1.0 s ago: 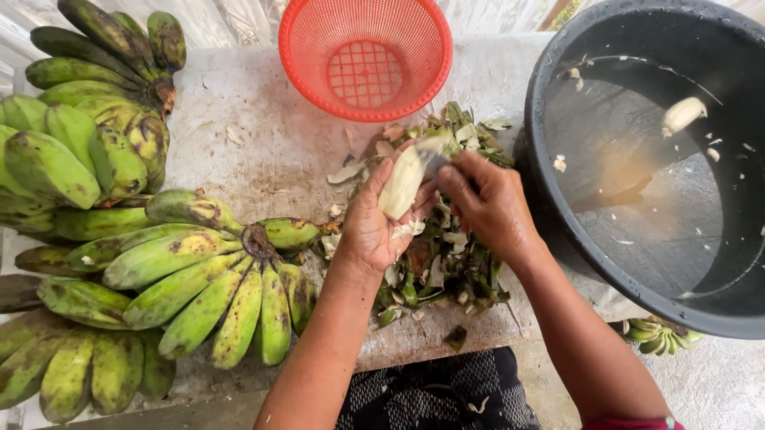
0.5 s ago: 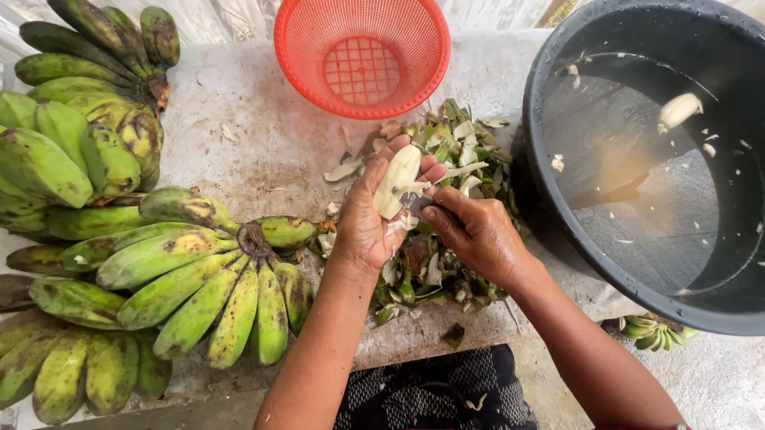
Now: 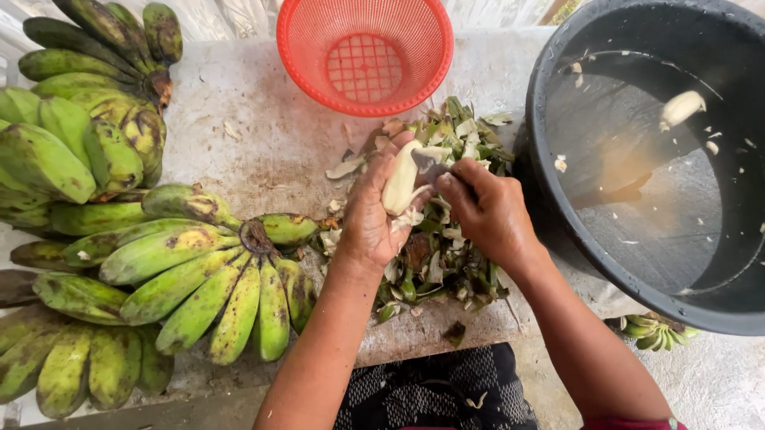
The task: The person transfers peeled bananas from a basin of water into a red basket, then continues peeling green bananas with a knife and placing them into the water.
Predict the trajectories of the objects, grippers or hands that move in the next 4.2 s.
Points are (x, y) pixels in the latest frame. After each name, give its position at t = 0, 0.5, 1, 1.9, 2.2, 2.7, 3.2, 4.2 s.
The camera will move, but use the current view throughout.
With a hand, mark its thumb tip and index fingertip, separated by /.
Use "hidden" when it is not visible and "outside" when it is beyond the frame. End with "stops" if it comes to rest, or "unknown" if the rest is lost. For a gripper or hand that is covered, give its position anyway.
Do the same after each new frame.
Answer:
small knife: (435, 173) (448, 153) (406, 223) (435, 171) (404, 219) (406, 218) (409, 219) (418, 198)
left hand: (385, 156)/(408, 136) (376, 155)/(416, 139) (372, 152)/(405, 129) (379, 158)/(407, 133) (375, 155)/(398, 128) (370, 154)/(395, 127) (363, 156)/(385, 133) (381, 165)/(413, 146)
right hand: (436, 191)/(435, 190) (446, 176)/(442, 181) (417, 213)/(418, 214) (439, 177)/(437, 177) (414, 223)/(419, 218) (414, 220)/(423, 218) (419, 222)/(428, 219) (430, 203)/(431, 196)

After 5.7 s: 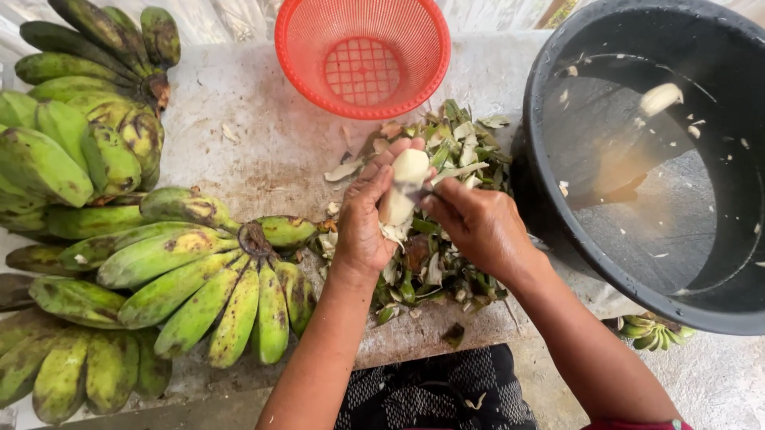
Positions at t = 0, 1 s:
small knife: (418, 193) (413, 220)
right hand: (428, 204)/(431, 200) (426, 221)/(430, 223)

